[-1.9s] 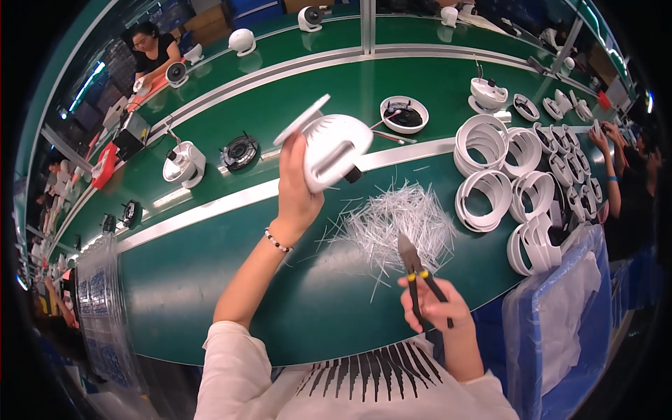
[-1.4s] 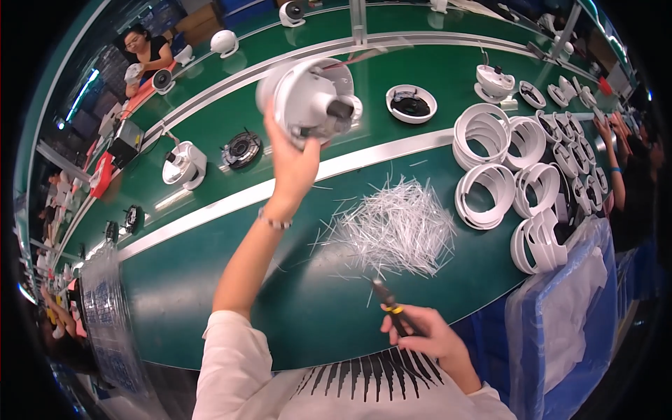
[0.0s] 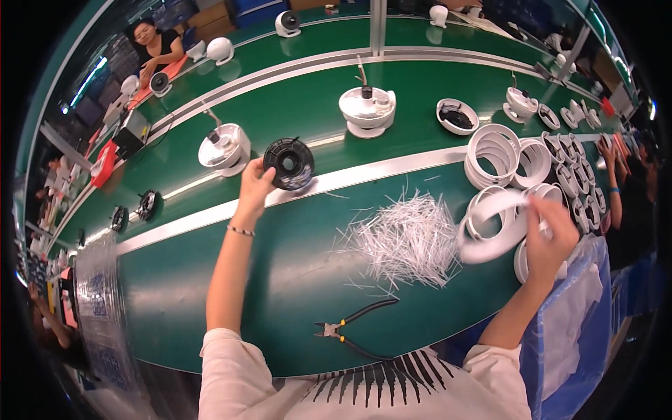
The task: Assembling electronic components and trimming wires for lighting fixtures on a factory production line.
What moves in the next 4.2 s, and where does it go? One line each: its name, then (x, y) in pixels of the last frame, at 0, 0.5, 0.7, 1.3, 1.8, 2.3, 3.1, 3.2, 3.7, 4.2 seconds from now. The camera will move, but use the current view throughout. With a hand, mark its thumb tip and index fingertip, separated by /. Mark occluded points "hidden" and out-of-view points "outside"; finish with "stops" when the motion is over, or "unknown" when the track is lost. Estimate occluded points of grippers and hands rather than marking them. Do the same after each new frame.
white dome housing with base and wires: (225, 149) (225, 149) (225, 149) (225, 149) (225, 149) (225, 149) (225, 149) (225, 149) (308, 115) (344, 198)
black and yellow cutting pliers: (344, 330) (344, 330) (344, 330) (344, 330) (344, 330) (344, 330) (335, 334) (331, 334) (383, 293) (383, 221)
black disc with circuit board: (289, 165) (308, 186) (305, 188) (342, 234) (327, 251) (325, 238) (230, 147) stops
white plastic ring: (496, 226) (355, 312) (347, 314) (356, 235) (327, 250) (328, 239) (344, 125) stops
left hand: (276, 167)/(273, 159) (292, 205)/(282, 188) (294, 209)/(281, 190) (322, 261)/(345, 223) (289, 215)/(342, 216) (299, 241)/(323, 197) (228, 151)/(217, 145) (260, 151)/(253, 143) (316, 146)/(317, 132) (321, 224)/(326, 182)
right hand: (525, 209)/(527, 201) (375, 305)/(392, 279) (345, 348)/(357, 280) (336, 275)/(401, 199) (311, 288)/(356, 211) (298, 270)/(361, 210) (369, 358)/(355, 317) (369, 356)/(354, 318) (389, 339)/(368, 303) (397, 238)/(372, 244)

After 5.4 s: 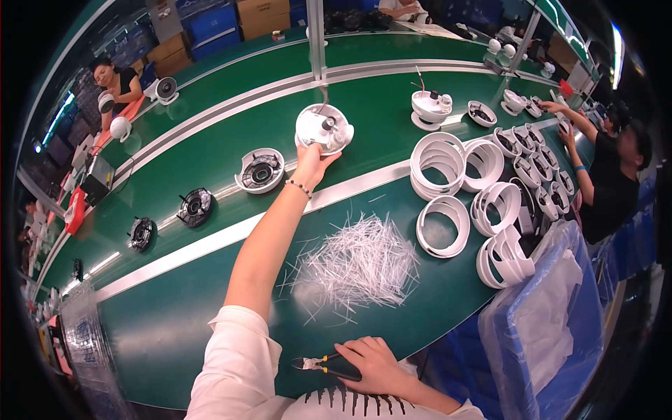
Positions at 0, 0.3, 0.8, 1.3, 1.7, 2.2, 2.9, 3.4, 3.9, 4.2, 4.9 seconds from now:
white dome housing with base and wires: (323, 129) (322, 112) (350, 125) (413, 115) stops
black and yellow cutting pliers: (326, 364) (322, 354) (312, 357) (311, 345) stops
black disc with circuit board: (195, 207) (195, 207) (195, 207) (195, 207) (235, 188) (227, 216) (193, 277) (237, 309) (239, 317) (242, 315) (230, 315)
white plastic ring: (443, 226) (443, 226) (443, 226) (443, 226) (443, 224) (319, 324) (299, 339) (285, 292) (274, 306) (265, 315) (252, 309)
left hand: (324, 148)/(317, 133) (303, 120)/(286, 87) (340, 136)/(341, 126) (269, 141)/(271, 129) (230, 186)/(221, 168) (239, 202)/(238, 192) (234, 242)/(233, 232) (263, 276)/(287, 260) (257, 274)/(294, 270) (258, 275)/(295, 269) (242, 282)/(287, 269)
right hand: (343, 376)/(339, 347) (342, 367)/(335, 336) (331, 369)/(324, 342) (442, 250)/(445, 233) (451, 200)/(451, 192) (362, 303)/(354, 280) (310, 364)/(303, 300) (285, 328)/(316, 249) (288, 337)/(312, 260) (282, 345)/(304, 271) (276, 340)/(285, 261)

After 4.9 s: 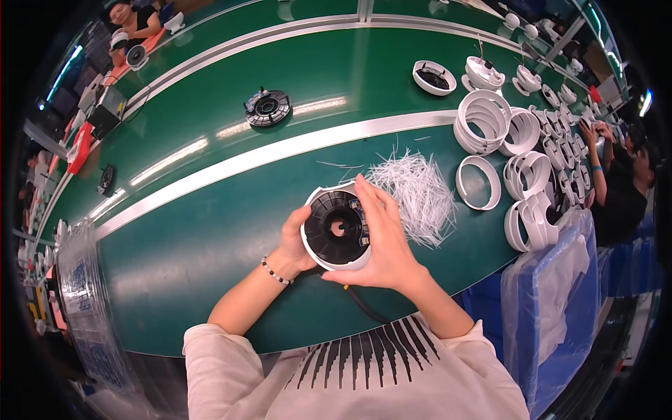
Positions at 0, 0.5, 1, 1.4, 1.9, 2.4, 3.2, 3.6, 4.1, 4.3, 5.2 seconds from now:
black disc with circuit board: (338, 227) (357, 148) (430, 79) stops
white plastic ring: (339, 227) (358, 148) (430, 79) stops
black disc with circuit board: (268, 108) (268, 108) (268, 108) (315, 100) (275, 166) (290, 227) (315, 247) (289, 254) (330, 219) (309, 153) (265, 93)
white plastic ring: (478, 183) (478, 183) (481, 189) (379, 255) (352, 275) (351, 271) (321, 243) (284, 253) (330, 215) (317, 151) (265, 93)
black disc with circuit board: (107, 180) (107, 180) (107, 180) (107, 180) (107, 180) (107, 180) (107, 180) (107, 180) (107, 180) (107, 180) (158, 137)
left hand: (305, 202)/(350, 193) (329, 129)/(350, 127) (343, 71)/(332, 69) (308, 97)/(299, 81) (251, 157)/(263, 150) (256, 217)/(254, 205) (282, 222)/(321, 216) (251, 229)/(303, 216) (278, 215)/(307, 193) (254, 145)/(275, 136) (182, 137)/(167, 126)
right hand: (333, 270)/(364, 181) (390, 203)/(431, 152) (483, 219)/(486, 208) (358, 293)/(363, 282) (357, 312)/(334, 253) (360, 304)/(345, 242) (314, 285)/(347, 201) (296, 288)/(316, 209) (300, 267)/(354, 193) (403, 229)/(445, 186) (466, 134)/(467, 127)

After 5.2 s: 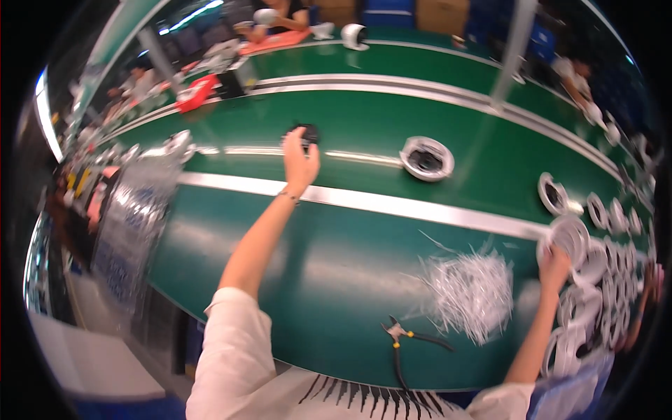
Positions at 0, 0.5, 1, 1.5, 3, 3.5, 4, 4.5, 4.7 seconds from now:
black disc with circuit board: (303, 138) (312, 130) (328, 141) (303, 226) (331, 288) (328, 285) (327, 291) (326, 294) (331, 296)
white plastic ring: (564, 244) (567, 254) (458, 277) (336, 326) (359, 283) (337, 280) (337, 288) (328, 292) (332, 293)
left hand: (316, 146)/(306, 129) (329, 134)/(315, 116) (335, 137)/(326, 124) (313, 222)/(301, 205) (326, 252)/(364, 256) (319, 253)/(353, 250) (318, 254)/(356, 255) (310, 248)/(360, 258) (311, 253)/(360, 261)
right hand: (549, 253)/(552, 246) (561, 256)/(569, 249) (461, 319)/(475, 304) (364, 333)/(372, 325) (342, 316)/(397, 257) (337, 330)/(384, 266) (334, 321)/(381, 252) (335, 324)/(361, 258) (338, 326)/(366, 257)

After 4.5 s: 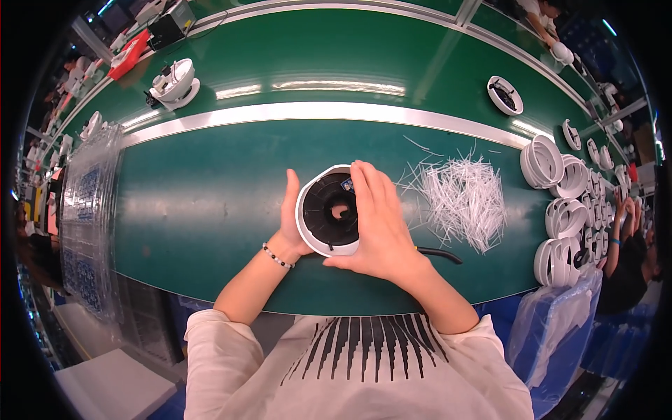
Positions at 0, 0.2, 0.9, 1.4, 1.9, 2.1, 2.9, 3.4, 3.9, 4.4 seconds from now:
black disc with circuit board: (339, 211) (343, 212) (403, 71) (482, 101) stops
white plastic ring: (336, 211) (340, 211) (404, 70) (481, 101) stops
left hand: (288, 168)/(349, 171) (290, 175)/(348, 175) (341, 56)/(356, 57) (301, 118)/(308, 102) (278, 135)/(282, 136) (265, 132)/(272, 125) (254, 137)/(261, 120) (257, 138)/(267, 130) (276, 140)/(285, 135) (275, 143)/(285, 136)
right hand: (335, 254)/(358, 166) (339, 256)/(362, 165) (414, 266)/(483, 236) (435, 286)/(483, 272) (431, 271)/(448, 256) (438, 267)/(459, 255) (431, 267)/(448, 257) (374, 341)/(371, 345) (320, 295)/(319, 280) (315, 294)/(310, 279)

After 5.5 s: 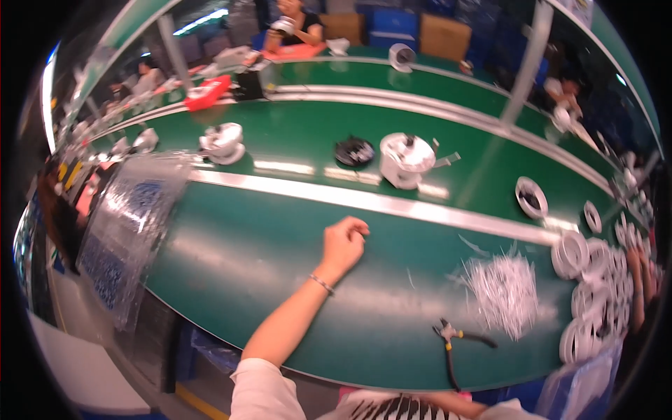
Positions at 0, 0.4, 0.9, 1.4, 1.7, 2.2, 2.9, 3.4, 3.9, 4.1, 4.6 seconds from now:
black and yellow cutting pliers: (455, 340) (455, 340) (449, 340) (513, 239) (489, 166) (468, 164) (470, 166) (471, 165) (474, 167) (477, 171) (487, 174)
white dome housing with base and wires: (406, 160) (406, 160) (406, 160) (406, 160) (406, 160) (406, 160) (406, 160) (406, 160) (406, 160) (420, 144) (429, 145)
left hand: (354, 232)/(364, 228) (334, 221)/(343, 216) (588, 378)/(585, 382) unknown
right hand: (372, 368)/(369, 353) (458, 401)/(457, 371) (458, 368)/(460, 329) (526, 267)/(523, 225) (511, 185)/(499, 159) (484, 165)/(481, 156) (487, 167)/(485, 154) (486, 167)/(488, 156) (490, 171)/(491, 158) (491, 173)/(489, 160) (506, 180)/(502, 177)

